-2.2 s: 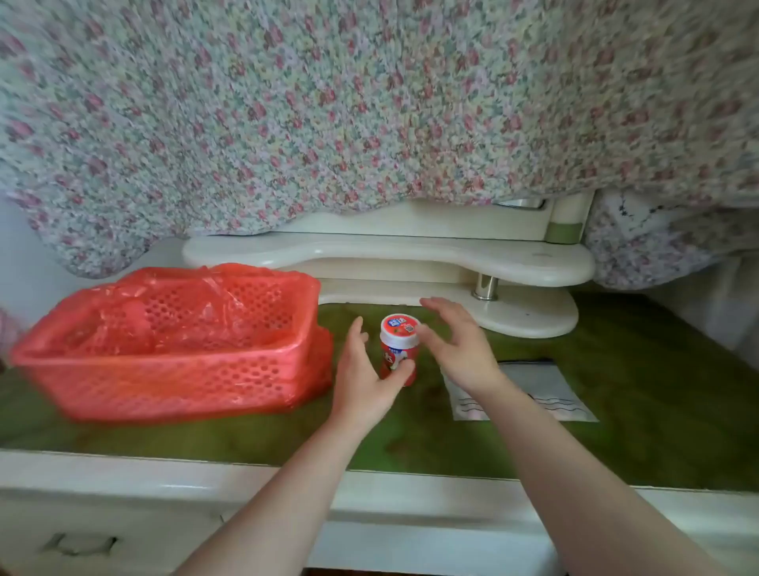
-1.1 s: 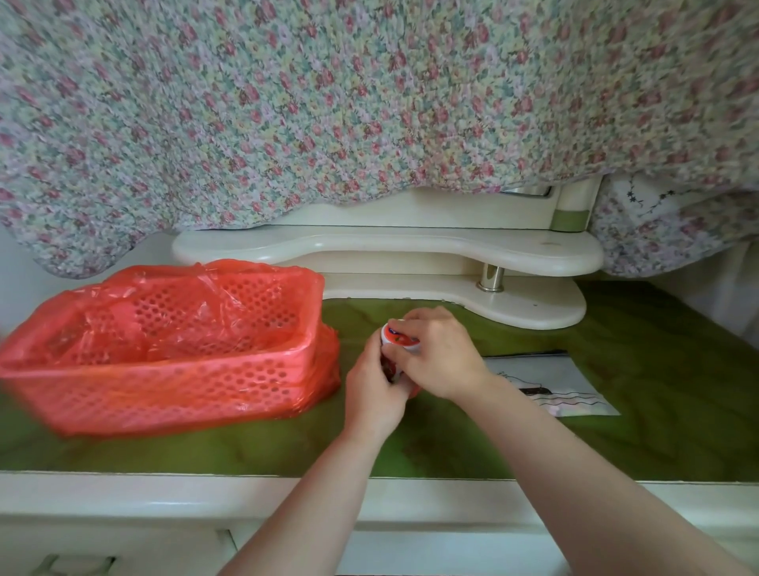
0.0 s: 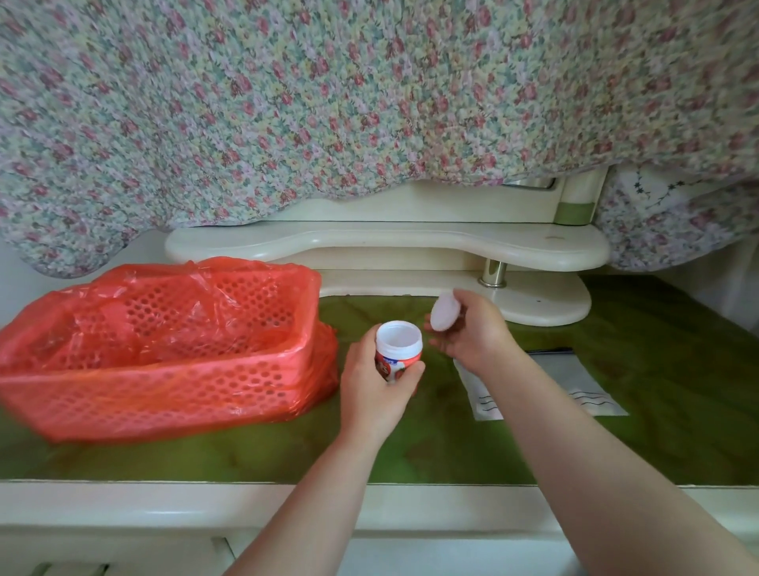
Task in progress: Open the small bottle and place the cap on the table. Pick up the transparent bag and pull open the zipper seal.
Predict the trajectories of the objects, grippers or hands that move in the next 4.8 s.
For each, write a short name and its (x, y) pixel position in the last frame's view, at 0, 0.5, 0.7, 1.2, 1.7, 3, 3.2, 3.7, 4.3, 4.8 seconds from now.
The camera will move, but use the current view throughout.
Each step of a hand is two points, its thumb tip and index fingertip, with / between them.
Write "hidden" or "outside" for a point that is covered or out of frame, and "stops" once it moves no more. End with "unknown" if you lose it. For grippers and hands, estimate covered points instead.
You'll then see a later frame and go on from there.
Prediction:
white bottle cap with red label: (445, 312) (411, 319) (405, 320) hidden hidden (439, 349) (439, 349) hidden hidden hidden
translucent zipper bag: (548, 382) (548, 382) (548, 382) (548, 382) (548, 382) (556, 403) (557, 405) (542, 390) (541, 388) (524, 384)
left hand: (421, 365)/(391, 326) (421, 367)/(384, 328) (422, 368)/(393, 333) (421, 366)/(394, 330) (423, 362)/(372, 320) (643, 341)/(619, 340) (632, 337)/(608, 342) (550, 337)/(536, 340) (490, 345)/(485, 358) (456, 348)/(443, 367)
right hand: (448, 294)/(436, 301) (410, 329)/(409, 337) (400, 327)/(403, 336) (428, 314)/(424, 312) (588, 352)/(588, 359) (624, 344)/(625, 346) (623, 343)/(622, 347) (633, 341)/(637, 352) (633, 339)/(634, 348) (615, 333)/(613, 349)

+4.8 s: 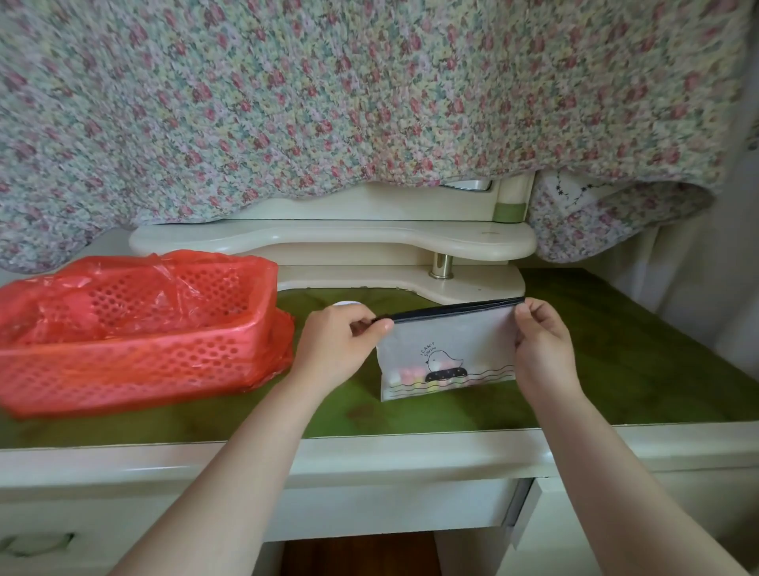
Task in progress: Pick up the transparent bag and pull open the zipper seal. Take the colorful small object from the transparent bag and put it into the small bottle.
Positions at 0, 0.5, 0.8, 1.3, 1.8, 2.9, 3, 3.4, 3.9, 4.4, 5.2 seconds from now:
translucent zipper bag: (448, 349) (373, 321) (319, 326) (284, 343) (273, 343) (284, 367) (287, 369) (279, 356) (274, 348) (271, 343) (262, 341)
handful of colorful candies: hidden hidden hidden hidden hidden hidden hidden hidden (317, 351) (288, 354) (377, 269)
left hand: (389, 319)/(378, 335) (318, 340)/(374, 362) (251, 330)/(306, 313) (220, 333)/(274, 322) (207, 337)/(257, 341) (231, 345)/(270, 327) (241, 343)/(277, 327) (262, 344)/(247, 324) (254, 335)/(247, 326) (249, 332)/(241, 324) (224, 341)/(223, 335)
right hand: (521, 305)/(516, 316) (456, 284)/(458, 294) (408, 302)/(412, 313) (344, 291)/(313, 291) (336, 300)/(313, 316) (303, 394)/(313, 392) (302, 384)/(307, 384) (278, 340)/(272, 343) (257, 333)/(258, 342) (265, 346)/(275, 357) (376, 245)/(369, 257)

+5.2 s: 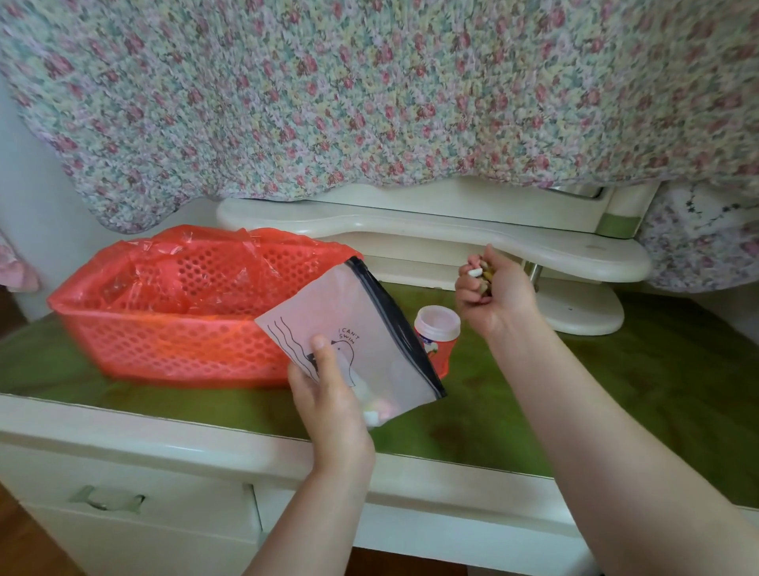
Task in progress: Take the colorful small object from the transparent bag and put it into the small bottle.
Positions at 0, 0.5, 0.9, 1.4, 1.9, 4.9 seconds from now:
translucent zipper bag: (355, 342) (346, 341) (345, 342) (345, 340) (344, 339) (376, 322)
handful of colorful candies: (480, 277) (474, 274) (470, 276) (472, 280) (460, 294) hidden
left hand: (316, 336)/(310, 327) (306, 336)/(301, 328) (305, 336)/(301, 328) (307, 336)/(305, 328) (306, 335)/(304, 327) (407, 368)/(402, 322)
right hand: (481, 250)/(477, 263) (480, 253)/(476, 260) (473, 251)/(472, 258) (469, 254)/(469, 261) (464, 254)/(461, 262) unknown

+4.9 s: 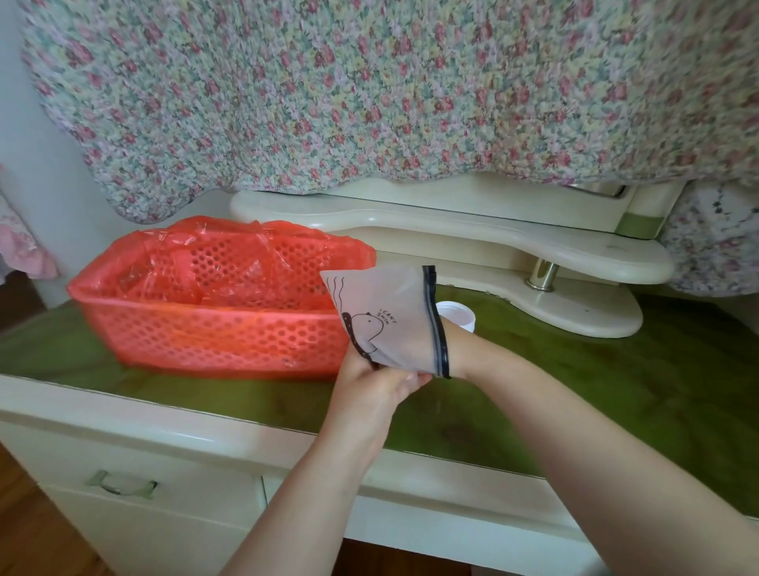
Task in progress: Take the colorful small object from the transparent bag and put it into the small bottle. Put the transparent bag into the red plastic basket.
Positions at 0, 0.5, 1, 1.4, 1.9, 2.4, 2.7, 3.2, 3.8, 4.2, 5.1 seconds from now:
translucent zipper bag: (389, 318) (389, 322) (393, 324) (375, 311) (356, 313) (355, 316) (354, 318) (354, 320) (352, 318) (356, 318) (393, 278)
handful of colorful candies: hidden hidden hidden (453, 277) (487, 265) (479, 275) (477, 272) (478, 275) (448, 315) hidden hidden
left hand: (420, 365)/(415, 319) (430, 374)/(417, 323) (420, 389)/(410, 333) (407, 383)/(399, 328) (393, 380)/(376, 338) (390, 373)/(379, 329) (390, 373)/(376, 327) (390, 373)/(374, 329) (389, 373)/(370, 324) (394, 372)/(376, 323) (394, 350)/(412, 337)

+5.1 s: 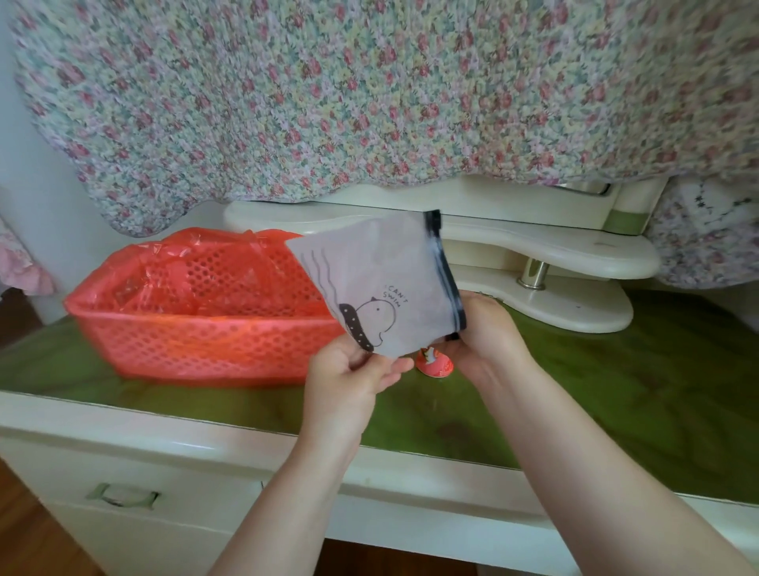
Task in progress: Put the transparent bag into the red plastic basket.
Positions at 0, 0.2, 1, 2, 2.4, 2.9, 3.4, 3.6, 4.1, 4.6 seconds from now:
translucent zipper bag: (383, 281) (401, 270) (428, 246) (415, 248) (411, 243) (350, 226) (266, 234) (265, 245) (249, 256) (256, 284)
handful of colorful candies: hidden hidden hidden hidden (406, 326) (424, 309) (472, 275) (473, 271) hidden hidden
left hand: (386, 352)/(403, 338) (390, 344)/(400, 337) (343, 279)/(357, 285) (390, 266)/(393, 280) (382, 248)/(380, 274) (332, 251)/(327, 249) (310, 278)/(299, 280) (306, 280)/(296, 294) (289, 270)/(293, 279) (306, 279)/(307, 283)
right hand: (435, 309)/(423, 313) (447, 308)/(448, 298) (418, 298)/(406, 277) (403, 302)/(393, 283) (396, 305)/(403, 305) (419, 284)/(418, 290) (482, 243)/(470, 252) (480, 242)/(464, 255) (485, 249)/(468, 258) (502, 262)/(488, 272)

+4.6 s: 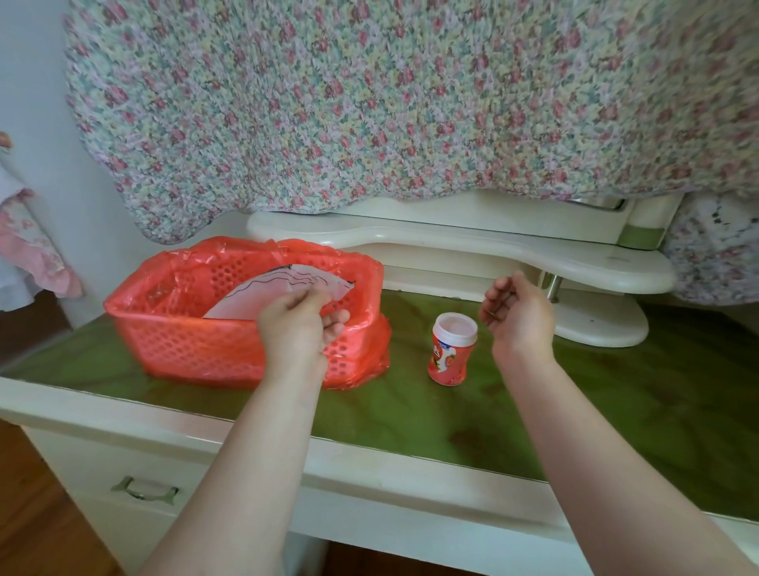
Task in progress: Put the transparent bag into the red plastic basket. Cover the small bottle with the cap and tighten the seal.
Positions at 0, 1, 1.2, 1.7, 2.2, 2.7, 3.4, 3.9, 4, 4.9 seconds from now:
white bottle cap with red label: hidden hidden hidden hidden (463, 303) (450, 326) stops
translucent zipper bag: (277, 291) (289, 309) stops
left hand: (325, 287)/(327, 290) (479, 362)/(430, 313) (471, 361)/(429, 315) (466, 359)/(439, 322) (468, 360)/(441, 327) (465, 361)/(443, 327) stops
right hand: (514, 274)/(500, 283) (466, 315)/(474, 345) (469, 331)/(469, 339) (466, 328)/(468, 325) (465, 301)/(453, 296) (458, 330)/(444, 319) (446, 329)/(443, 304) (446, 329)/(440, 318) (445, 331)/(440, 320) (441, 334)/(448, 332)

